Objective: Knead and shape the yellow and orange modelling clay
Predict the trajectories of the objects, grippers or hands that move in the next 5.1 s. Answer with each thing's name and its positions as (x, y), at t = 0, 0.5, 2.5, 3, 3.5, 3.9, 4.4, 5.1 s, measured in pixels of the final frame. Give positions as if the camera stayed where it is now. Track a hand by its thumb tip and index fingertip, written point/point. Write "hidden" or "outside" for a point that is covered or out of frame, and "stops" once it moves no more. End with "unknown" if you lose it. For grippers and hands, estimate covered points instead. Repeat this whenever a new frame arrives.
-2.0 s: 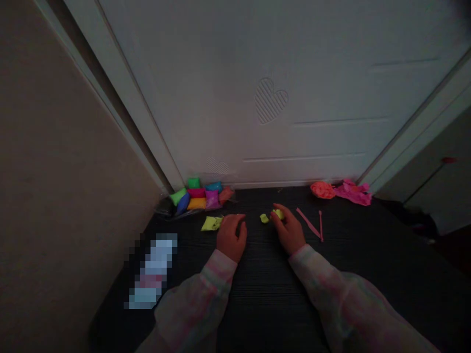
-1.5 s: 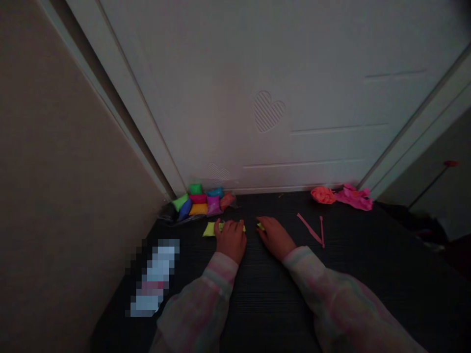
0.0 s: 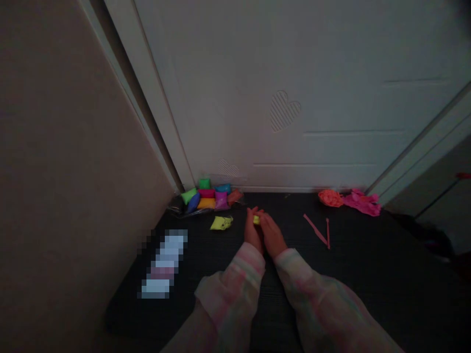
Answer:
left hand: (250, 211)/(259, 209) (258, 209)/(256, 209) (260, 211)/(269, 214) (246, 205)/(249, 211) (247, 206)/(253, 214) (249, 206)/(254, 215) (251, 210)/(249, 207) (244, 206)/(250, 216)
right hand: (264, 216)/(255, 214) (269, 219)/(271, 209) unknown

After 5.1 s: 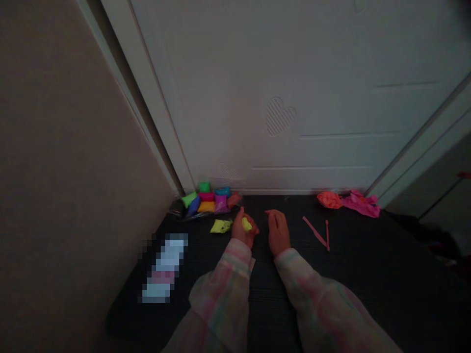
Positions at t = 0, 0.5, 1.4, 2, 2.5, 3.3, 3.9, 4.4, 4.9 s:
yellow clay lump: (247, 225) (248, 222) (258, 216) (253, 218) (250, 221) stops
orange clay packet: (235, 200) (235, 200) (235, 200) (235, 200) (235, 200) (235, 200) (234, 201) (225, 182) (229, 185)
left hand: (243, 209)/(249, 220) (246, 212)/(250, 214) (255, 213)/(257, 210) (256, 219)/(253, 212) unknown
right hand: (273, 216)/(265, 213) (274, 215)/(266, 213) (274, 215)/(268, 210) (317, 225)/(284, 211) (289, 235)/(269, 213) (252, 233)/(246, 221) stops

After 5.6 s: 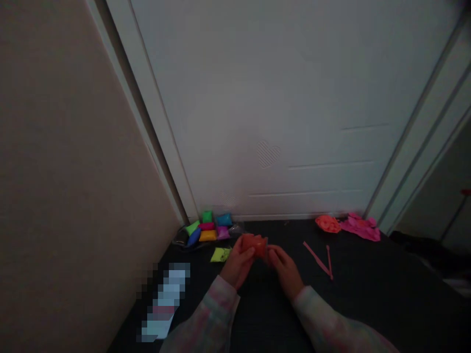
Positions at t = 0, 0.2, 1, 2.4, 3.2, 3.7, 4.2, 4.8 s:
orange clay packet: (255, 245) (259, 254) (259, 262) (273, 243) (271, 243) (271, 248) stops
left hand: (253, 248)/(251, 235) (260, 260)/(257, 244) (265, 264)/(263, 256) (255, 255)/(258, 243) (258, 251)/(258, 242) (270, 258)/(267, 255) (270, 261)/(272, 262) (268, 263)/(267, 264)
right hand: (270, 252)/(263, 250) (271, 257)/(271, 259) (271, 263)/(272, 268) (283, 249)/(284, 253) (281, 250)/(282, 253) (274, 263)/(275, 266) stops

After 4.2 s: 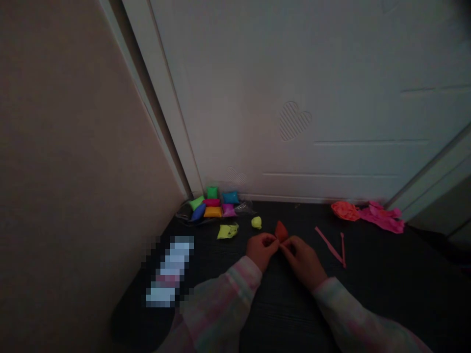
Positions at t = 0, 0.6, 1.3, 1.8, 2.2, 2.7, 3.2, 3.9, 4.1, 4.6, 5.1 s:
left hand: (279, 242)/(280, 243) (276, 244)/(275, 245) (278, 245)/(276, 254) (274, 245)/(272, 249) (271, 241)/(275, 235) (275, 241)/(279, 234) (275, 239)/(278, 229) (276, 241)/(280, 234) (274, 241)/(279, 233) (275, 241)/(282, 239) (278, 239)/(279, 235)
right hand: (281, 246)/(283, 251) (281, 245)/(281, 249) (281, 249)/(280, 254) (282, 245)/(283, 251) (282, 245)/(283, 249) (283, 241)/(280, 240) (283, 241)/(281, 239) stops

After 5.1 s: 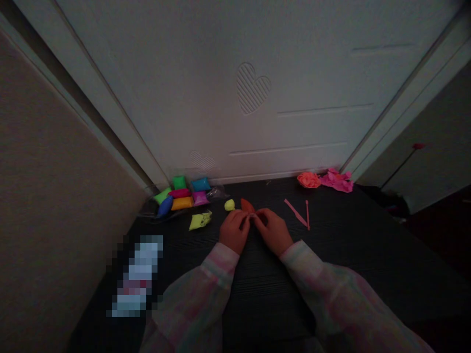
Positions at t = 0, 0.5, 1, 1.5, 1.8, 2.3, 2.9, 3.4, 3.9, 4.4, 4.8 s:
orange clay packet: (248, 208) (249, 209) (249, 211) (250, 223) (249, 227) (246, 228) (246, 226) (246, 225) (246, 224) (245, 221) (244, 221)
left hand: (249, 219)/(251, 215) (250, 220)/(251, 217) (249, 221)/(253, 218) (253, 228)/(249, 208) (258, 232)/(252, 224) (252, 227)/(249, 225) (252, 226)/(248, 222) (250, 222)/(246, 221) (251, 225)/(246, 219) stops
right hand: (255, 217)/(254, 216) (259, 220)/(255, 213) (260, 218)/(254, 212) (259, 221)/(254, 217) (263, 226)/(254, 223) (255, 237)/(250, 230) (256, 235)/(249, 228) (257, 236)/(247, 226) (276, 211)/(266, 210) (281, 205)/(265, 206) (272, 215)/(267, 213)

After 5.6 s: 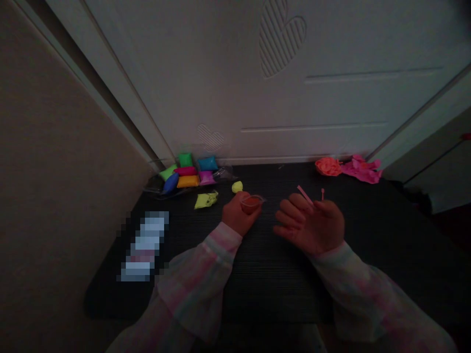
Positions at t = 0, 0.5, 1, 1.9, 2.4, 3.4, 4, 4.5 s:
left hand: (260, 206)/(251, 201) (262, 207)/(253, 201) (263, 208)/(254, 202) (259, 210)/(256, 205) (261, 208)/(256, 208) (260, 209)/(257, 206) (262, 210)/(260, 205) (253, 205)/(252, 202)
right hand: (314, 197)/(312, 215) (331, 228)/(323, 232) (329, 238)/(322, 237) (277, 201)/(277, 203) (268, 213)/(262, 208) (261, 216)/(257, 208) stops

